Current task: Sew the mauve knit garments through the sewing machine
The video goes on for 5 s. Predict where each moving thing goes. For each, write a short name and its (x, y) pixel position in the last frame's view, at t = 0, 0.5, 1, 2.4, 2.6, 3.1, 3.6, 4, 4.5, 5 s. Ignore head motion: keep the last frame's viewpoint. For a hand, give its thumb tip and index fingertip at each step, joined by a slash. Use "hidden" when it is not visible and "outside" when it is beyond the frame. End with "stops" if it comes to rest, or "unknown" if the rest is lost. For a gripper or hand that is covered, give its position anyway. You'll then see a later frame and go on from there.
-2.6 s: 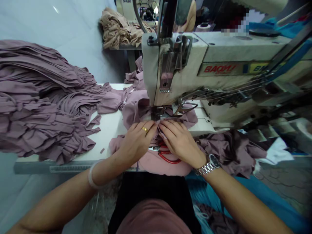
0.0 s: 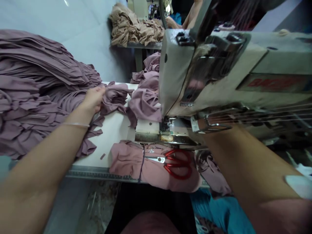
mauve knit garment: (116, 98) (134, 91) (150, 106) (167, 121) (190, 149) (163, 135) (162, 135) (165, 137) (165, 135) (166, 133)
left hand: (109, 82)/(109, 92) (142, 48)/(140, 64) (124, 105)/(127, 103) unknown

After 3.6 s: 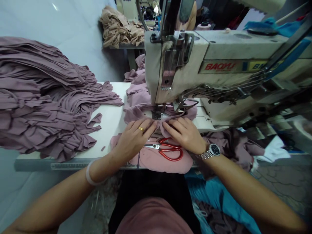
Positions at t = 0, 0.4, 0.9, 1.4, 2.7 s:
mauve knit garment: (152, 118) (154, 119) (154, 118) (154, 118) (148, 110)
left hand: (148, 133)/(156, 123) (152, 133)/(158, 123) (151, 131)/(158, 122) (150, 130)/(157, 121) (157, 131)/(157, 121)
right hand: (170, 130)/(163, 123) (165, 134)/(162, 122) (163, 134)/(159, 122) (164, 133)/(160, 122) (161, 123)/(158, 119)

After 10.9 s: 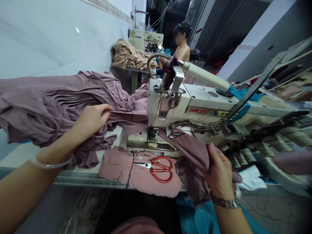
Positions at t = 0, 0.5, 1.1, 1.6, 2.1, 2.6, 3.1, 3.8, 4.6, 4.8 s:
mauve knit garment: (149, 124) (147, 134) (145, 136) (146, 137) (147, 137) (147, 137) (146, 136) (146, 134) (143, 130) (142, 127)
left hand: (110, 112)/(113, 111) (144, 148)/(149, 141) (142, 149)/(149, 142) (146, 149)/(151, 141) (145, 148)/(151, 141) (146, 149)/(152, 141) (145, 147)/(151, 140) (148, 148)/(151, 143) (148, 148)/(151, 143) (149, 145)/(151, 139)
right hand: (209, 145)/(206, 147) (160, 157)/(157, 145) (162, 154)/(158, 141) (158, 154)/(156, 140) (156, 153)/(153, 140) (156, 153)/(153, 141) (154, 152)/(153, 140) (155, 149)/(152, 142) (155, 147)/(151, 141) (156, 144)/(151, 138)

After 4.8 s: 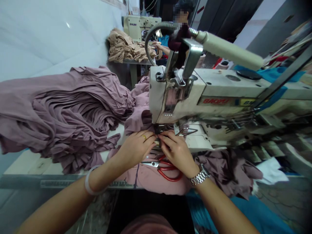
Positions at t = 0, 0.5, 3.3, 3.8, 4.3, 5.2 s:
mauve knit garment: (146, 124) (145, 124) (144, 105) hidden hidden hidden
mauve knit garment: hidden hidden hidden hidden (135, 121) (152, 132)

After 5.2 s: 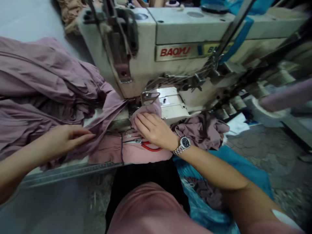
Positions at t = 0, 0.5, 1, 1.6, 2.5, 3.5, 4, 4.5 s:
mauve knit garment: (128, 110) (130, 108) (134, 115) (125, 113) (130, 121) (133, 119) (132, 117) (127, 113)
right hand: (141, 129)/(134, 121) (143, 133)/(134, 120) (145, 131)/(141, 124) (144, 129)/(141, 118) (146, 129)/(141, 117) (144, 129)/(136, 118) (141, 126)/(136, 116) (140, 126)/(135, 119)

